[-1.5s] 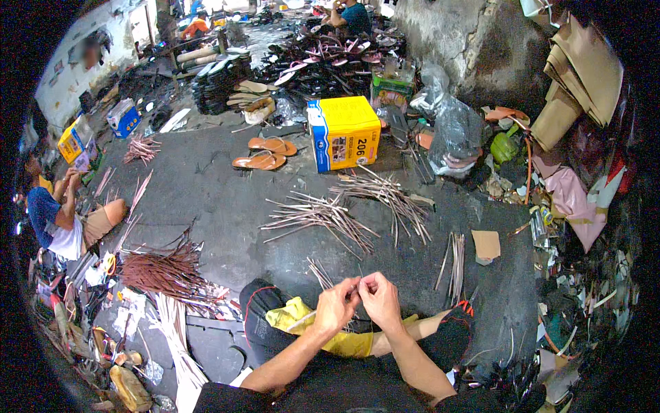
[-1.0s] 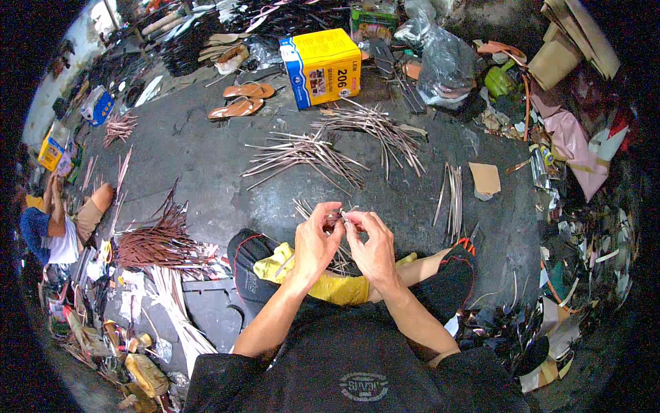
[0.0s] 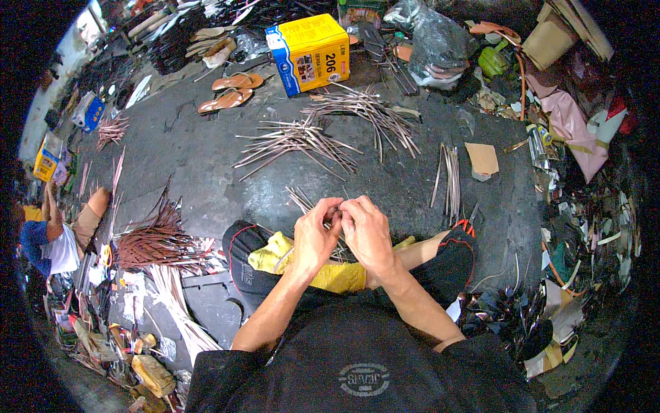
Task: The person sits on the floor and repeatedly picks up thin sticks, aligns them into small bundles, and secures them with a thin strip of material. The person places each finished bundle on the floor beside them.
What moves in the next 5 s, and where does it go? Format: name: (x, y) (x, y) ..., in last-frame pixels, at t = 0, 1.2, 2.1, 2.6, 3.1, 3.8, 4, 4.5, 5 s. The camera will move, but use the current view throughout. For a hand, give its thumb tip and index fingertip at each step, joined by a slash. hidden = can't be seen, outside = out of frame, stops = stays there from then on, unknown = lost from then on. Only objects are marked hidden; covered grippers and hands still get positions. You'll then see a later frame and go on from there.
small tied bundle of thin strips: (338, 212) (345, 231) (350, 247) (347, 246) (362, 241) (365, 238) (363, 232) stops
left hand: (337, 218)/(337, 201) (337, 250)/(347, 233) (345, 249)/(354, 238) (343, 250)/(349, 240) (323, 189)/(330, 173) (365, 244)/(371, 226) (363, 236)/(366, 227) (356, 222)/(355, 210) (356, 230)/(358, 222)
right hand: (347, 212)/(345, 207) (346, 225)/(352, 223) (349, 223)/(348, 229) (348, 211)/(345, 215) (376, 245)/(370, 241) (369, 244)/(372, 236) (370, 240)/(375, 232) (363, 246)/(371, 244) (368, 237)/(373, 230)

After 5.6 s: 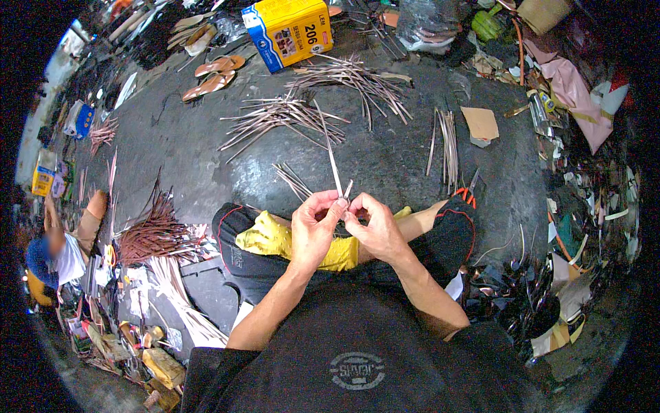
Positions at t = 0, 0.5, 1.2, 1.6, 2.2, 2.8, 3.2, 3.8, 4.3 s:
small tied bundle of thin strips: (342, 202) (345, 208) (343, 207) (346, 222) (331, 283) (330, 249) (326, 252) (325, 285) (330, 274)
left hand: (342, 203)/(341, 195) (344, 210)/(348, 201) (344, 215)/(345, 196) (339, 234)/(354, 214) (341, 294)/(329, 296) (336, 259)/(338, 238) (331, 264)/(342, 244) (339, 293)/(331, 290) (334, 291)/(334, 280)
right hand: (343, 217)/(350, 215) (354, 212)/(355, 210) (350, 218)/(352, 208) (353, 226)/(355, 219) (346, 295)/(346, 293) (339, 258)/(337, 249) (335, 257)/(333, 250) (347, 292)/(346, 288) (355, 278)/(357, 270)

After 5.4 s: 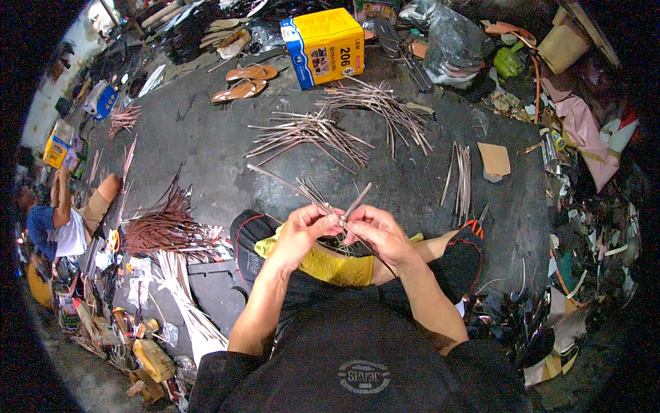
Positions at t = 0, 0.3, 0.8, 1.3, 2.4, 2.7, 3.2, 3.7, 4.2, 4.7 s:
small tied bundle of thin strips: (342, 221) (338, 211) (340, 212) (337, 208) (340, 136) hidden hidden hidden hidden hidden
left hand: (334, 215)/(340, 216) (330, 206)/(329, 200) (333, 210)/(330, 202) (326, 203)/(332, 204) (285, 217)/(288, 209) (273, 227)/(277, 219) (276, 199)/(280, 193) (284, 202)/(288, 195) (306, 205)/(309, 202) (321, 210)/(326, 207)
right hand: (351, 223)/(347, 223) (348, 210)/(342, 212) (352, 206)/(342, 211) (342, 207)/(338, 206) (345, 148)/(347, 142) (336, 126)/(342, 116) (356, 201)/(360, 200) (360, 188)/(366, 186) (455, 168)/(470, 170) (441, 173)/(467, 172)

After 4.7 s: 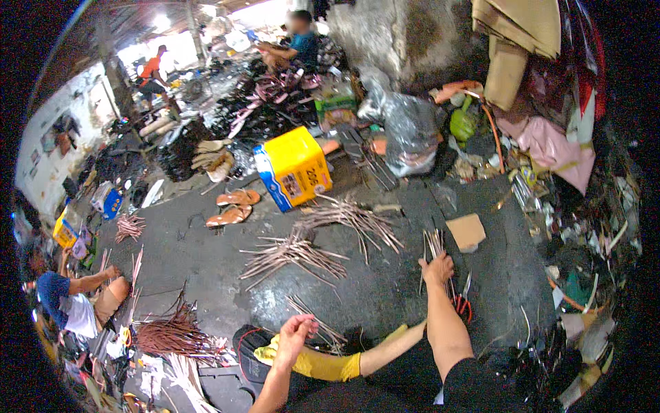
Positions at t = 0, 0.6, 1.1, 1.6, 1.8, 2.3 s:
bunch of straight thin strips: (437, 260) (440, 261) (442, 262) (445, 262) (448, 260) (457, 253)
left hand: (308, 321)/(312, 317) (302, 326)/(306, 322) (249, 320)/(247, 318) (253, 319)/(252, 318) (252, 319)/(251, 319) (245, 319)/(244, 318)
right hand: (420, 262)/(445, 252) (432, 263)/(454, 250) (437, 259)/(450, 251) (440, 257)/(449, 254) (442, 252)/(450, 255) (447, 251)/(457, 248)

